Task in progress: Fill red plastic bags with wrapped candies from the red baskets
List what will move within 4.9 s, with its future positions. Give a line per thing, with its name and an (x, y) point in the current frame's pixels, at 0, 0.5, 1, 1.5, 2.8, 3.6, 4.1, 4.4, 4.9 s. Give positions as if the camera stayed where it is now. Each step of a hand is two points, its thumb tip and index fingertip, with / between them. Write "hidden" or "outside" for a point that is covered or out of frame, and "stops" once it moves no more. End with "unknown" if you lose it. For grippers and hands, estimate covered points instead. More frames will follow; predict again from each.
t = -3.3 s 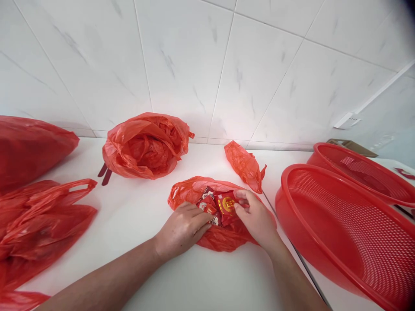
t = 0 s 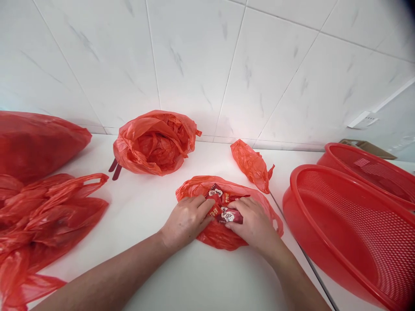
dark red candy with white label: (230, 216) (231, 212) (223, 222) (219, 224) stops
orange-red wrapped candy: (215, 212) (213, 212) (213, 210) (215, 205) hidden (210, 221) stops
left hand: (211, 213)/(215, 204) (210, 215)/(214, 192) (209, 212)/(211, 206) (207, 206)/(211, 195) (204, 203)/(211, 200) (225, 247)/(230, 251) (225, 243)/(226, 250) (216, 225)/(223, 226) (216, 213)/(218, 213)
right hand: (231, 220)/(228, 209) (233, 216)/(230, 210) (227, 226)/(219, 218) (221, 216)/(224, 214) (250, 199)/(247, 192) (220, 219)/(214, 215) (227, 204)/(220, 193) (234, 199)/(227, 197) (224, 211)/(224, 213)

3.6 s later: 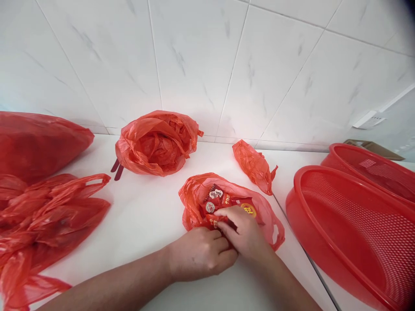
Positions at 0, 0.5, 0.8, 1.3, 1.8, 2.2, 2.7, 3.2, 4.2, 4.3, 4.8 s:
dark red candy with white label: (216, 194) (216, 194) (216, 194) (216, 194) (216, 194) (216, 194) (222, 199) (224, 201) (211, 192) stops
left hand: (228, 250)/(233, 254) (227, 246)/(228, 252) (219, 227)/(226, 228) (219, 215)/(220, 214) (209, 204)/(213, 202) (211, 208)/(215, 198) (211, 207)/(221, 199) (212, 208)/(217, 193) (203, 195)/(209, 189) (203, 195)/(211, 191) (209, 200)/(212, 199)
right hand: (222, 220)/(216, 216) (229, 205)/(222, 194) (236, 201)/(230, 198) (226, 213)/(226, 214) (237, 208)/(237, 210) (236, 209)/(232, 212) (229, 204)/(226, 192) (233, 200)/(230, 203) (219, 213)/(213, 202) (221, 212)/(214, 206) (227, 207)/(225, 205)

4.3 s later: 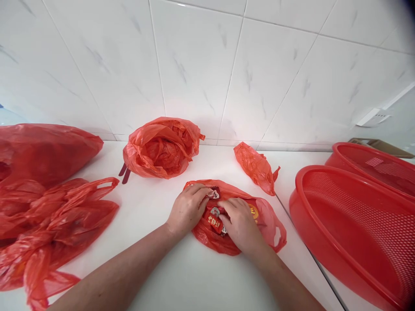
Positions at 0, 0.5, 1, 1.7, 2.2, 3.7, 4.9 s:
red and gold snack packet: (252, 211) (252, 211) (252, 211) (248, 211) (246, 210) (249, 208) (240, 201)
orange-red wrapped candy: (214, 222) (214, 222) (214, 221) (233, 209) stops
small red candy with round label: (215, 212) (214, 201) (213, 202) (212, 203) hidden (212, 201) (212, 201)
left hand: (206, 196)/(213, 192) (212, 201)/(214, 200) (209, 200)/(211, 201) (217, 208)/(219, 198) (211, 206)/(220, 195) (214, 214)/(215, 217) (205, 215)/(219, 207)
right hand: (224, 213)/(217, 206) (229, 207)/(227, 206) (219, 224)/(212, 218) (238, 212)/(229, 206) (246, 205)/(241, 201) (250, 205)/(252, 190) (239, 219)/(231, 212)

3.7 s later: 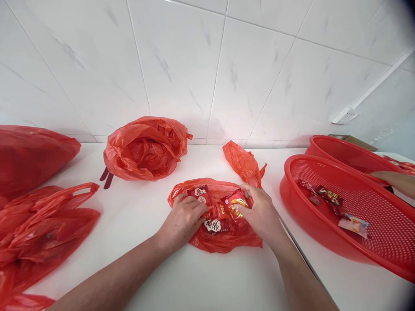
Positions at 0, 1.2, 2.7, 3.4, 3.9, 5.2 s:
red and gold snack packet: (237, 206) (229, 199) hidden hidden hidden (233, 207)
orange-red wrapped candy: (222, 210) (222, 210) (225, 205) (217, 207) (215, 209) (208, 215)
left hand: (203, 214)/(204, 217) (194, 216)/(208, 207) (202, 216)/(211, 206) (193, 207)/(201, 203) (198, 210)/(204, 202) (186, 191)/(178, 178)
right hand: (238, 203)/(239, 188) (228, 217)/(220, 211) (234, 202)/(228, 201) (230, 208)/(223, 209) (226, 209)/(218, 209) (255, 218)/(273, 228)

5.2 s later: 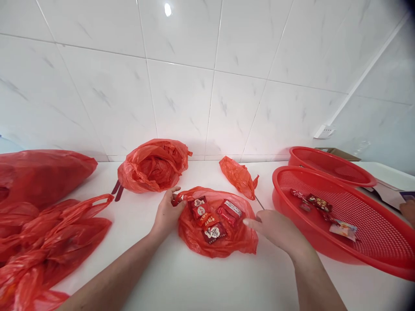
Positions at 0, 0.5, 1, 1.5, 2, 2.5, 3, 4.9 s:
red plastic bag with handles: (216, 224) (225, 221) (231, 239) (231, 254) (230, 250) (225, 244) (227, 244) (201, 246)
left hand: (188, 199)/(181, 189) (177, 178)/(173, 173) (218, 195)/(215, 175) (230, 209)/(229, 214) (224, 217)/(232, 216) (217, 209)/(217, 214) (215, 213)/(220, 216) (206, 241)/(200, 240)
right hand: (249, 221)/(265, 230) (278, 191)/(279, 190) (269, 187)/(257, 196) (241, 217)/(227, 194) (237, 201)/(233, 208) (231, 214)/(227, 204) (237, 205)/(231, 201) unknown

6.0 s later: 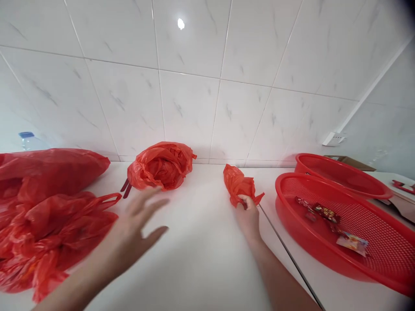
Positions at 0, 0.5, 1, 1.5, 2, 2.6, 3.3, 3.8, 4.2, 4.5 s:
crumpled red plastic bag: (240, 186) (211, 207) (210, 199) (217, 208) (212, 206) (215, 207) (214, 206) (217, 223) (217, 221) (221, 231)
left hand: (162, 221)/(171, 200) (202, 213)/(207, 209) (181, 197)/(180, 201) (190, 203)/(194, 210) (179, 195)/(184, 197) (189, 203)/(195, 200) (178, 186)/(184, 186) (225, 232)/(215, 231) (207, 227)/(216, 207) (198, 246)/(225, 227)
right hand: (241, 203)/(238, 197) (212, 221)/(211, 208) (246, 211)/(242, 203) (244, 207)/(241, 202) (250, 201)/(249, 200) (253, 197)/(258, 193) (228, 216)/(233, 220) (223, 219)/(231, 224) (229, 218)/(224, 209) (232, 214)/(234, 201)

